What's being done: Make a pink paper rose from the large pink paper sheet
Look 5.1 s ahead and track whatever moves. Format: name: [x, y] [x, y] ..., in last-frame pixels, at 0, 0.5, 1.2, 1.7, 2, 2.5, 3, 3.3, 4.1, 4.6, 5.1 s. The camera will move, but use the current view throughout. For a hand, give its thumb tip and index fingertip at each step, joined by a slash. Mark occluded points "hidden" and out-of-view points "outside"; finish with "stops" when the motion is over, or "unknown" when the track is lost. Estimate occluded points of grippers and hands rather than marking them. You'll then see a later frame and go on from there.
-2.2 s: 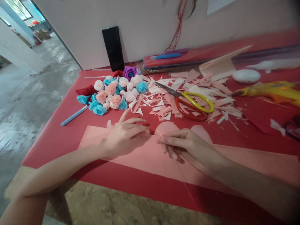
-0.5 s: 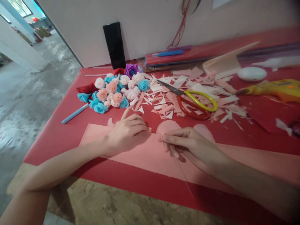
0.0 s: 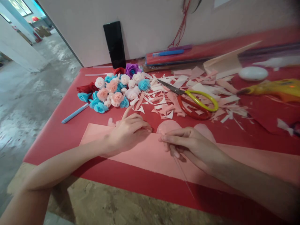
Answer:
pink paper rosebud on wire stem: [162, 133] [162, 133] [165, 134] [190, 128] [208, 145] [200, 140] [201, 151] [200, 155] [204, 137] [227, 112] [239, 125]
pink paper petal: [148, 129] [147, 128] [147, 129] [162, 125] [166, 113] [191, 142] [197, 153] [197, 157] [188, 134] [197, 116] [194, 128]
left hand: [149, 131]/[149, 130] [144, 123]/[146, 127] [147, 122]/[146, 125] [157, 120]/[154, 119] [160, 107]/[166, 118] [183, 142]/[208, 151] [190, 156]/[212, 149] [192, 159]/[210, 153] [186, 134]/[190, 133] [174, 128]/[193, 122] [187, 131]/[185, 122]
right hand: [159, 139]/[165, 149] [160, 138]/[164, 148] [163, 136]/[167, 147] [175, 136]/[176, 146] [187, 142]/[186, 147] [183, 153]/[185, 167] [202, 166]/[196, 181] [204, 169]/[198, 181] [200, 138]/[184, 141] [204, 120]/[194, 121] [210, 131]/[200, 130]

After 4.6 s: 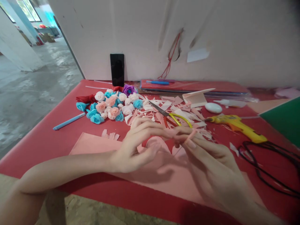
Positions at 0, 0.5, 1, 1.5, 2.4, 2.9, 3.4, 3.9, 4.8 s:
pink paper rosebud on wire stem: [193, 134] [199, 144] [192, 168] [183, 169] [182, 159] [178, 154] [175, 153] [172, 149] [172, 149]
pink paper petal: [175, 136] [174, 144] [171, 148] [174, 155] [176, 156] [173, 155] [171, 155] [171, 152] [169, 155]
left hand: [160, 143]/[173, 140] [170, 146]/[168, 139] [171, 149]/[169, 149] [175, 151]/[178, 155] [176, 157]/[182, 159] [176, 156]/[177, 153] [175, 155]/[177, 155] [173, 155]/[178, 154] [171, 154]/[177, 153]
right hand: [180, 139]/[174, 139] [184, 147]/[177, 145] [181, 155]/[169, 158] [175, 155]/[169, 163] [174, 150]/[172, 163] [176, 150]/[172, 163] [172, 151]/[168, 163] [172, 150]/[170, 155] [169, 159]/[176, 166]

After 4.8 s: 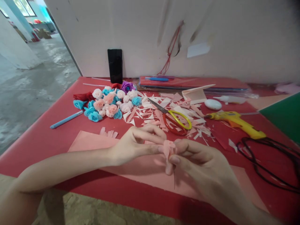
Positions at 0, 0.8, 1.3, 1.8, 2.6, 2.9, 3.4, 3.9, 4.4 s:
pink paper rosebud on wire stem: [170, 146] [169, 148] [168, 148] [168, 149] [172, 150] [174, 154] [171, 155] [167, 165] [161, 169]
pink paper petal: [167, 152] [169, 155] [169, 155] [170, 156] [174, 157] [175, 161] [174, 163] [171, 172] [167, 176]
left hand: [169, 151]/[175, 150] [169, 158]/[176, 152] [167, 156]/[172, 152] [168, 156]/[174, 153] [172, 157]/[175, 150] [174, 162]/[174, 153] [174, 167]/[173, 159] [172, 175]/[169, 169] [173, 179]/[165, 175]
right hand: [167, 157]/[174, 164] [172, 154]/[165, 163] [177, 152]/[162, 160] [174, 159]/[164, 160] [173, 159]/[170, 159] [177, 160]/[175, 175] [180, 161]/[178, 179] [179, 169]/[174, 179] [175, 177]/[175, 191]

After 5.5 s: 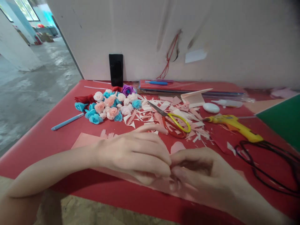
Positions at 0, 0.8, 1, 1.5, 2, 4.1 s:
pink paper rosebud on wire stem: hidden [158, 160] [158, 159] [159, 158] [162, 162] [170, 159]
left hand: [166, 180]/[165, 179] [173, 170]/[161, 166] [166, 165]/[166, 160] [167, 165]/[169, 154] [168, 165]/[172, 164] [172, 164]/[180, 158]
right hand: [166, 173]/[165, 178] [176, 165]/[168, 173] [177, 168]/[166, 173] [185, 192]/[168, 169] [174, 168]/[171, 171] [169, 163]/[169, 165]

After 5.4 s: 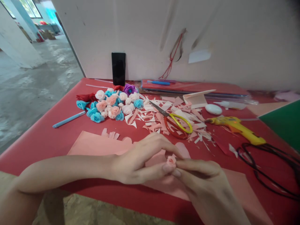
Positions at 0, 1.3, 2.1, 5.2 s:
pink paper rosebud on wire stem: [172, 161] [169, 163] [170, 160] [176, 157]
right hand: [160, 174]/[167, 165] [161, 171]/[171, 166] [166, 169]/[171, 165] [169, 164]/[175, 166]

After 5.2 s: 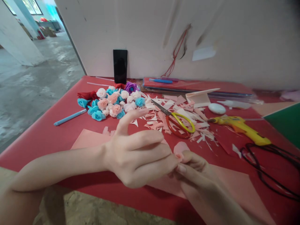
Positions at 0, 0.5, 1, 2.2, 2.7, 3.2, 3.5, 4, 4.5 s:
pink paper rosebud on wire stem: [180, 157] [179, 155] [179, 154] [177, 155] [174, 154] [172, 154] [177, 152] [186, 157] [186, 159]
right hand: [173, 164]/[179, 166] [175, 159]/[181, 166] [175, 160]/[181, 166] [170, 159]/[176, 166] [168, 158]/[173, 165] [167, 159]/[172, 164] [170, 157]/[177, 159] [179, 161]/[185, 161] [172, 161]/[174, 161]

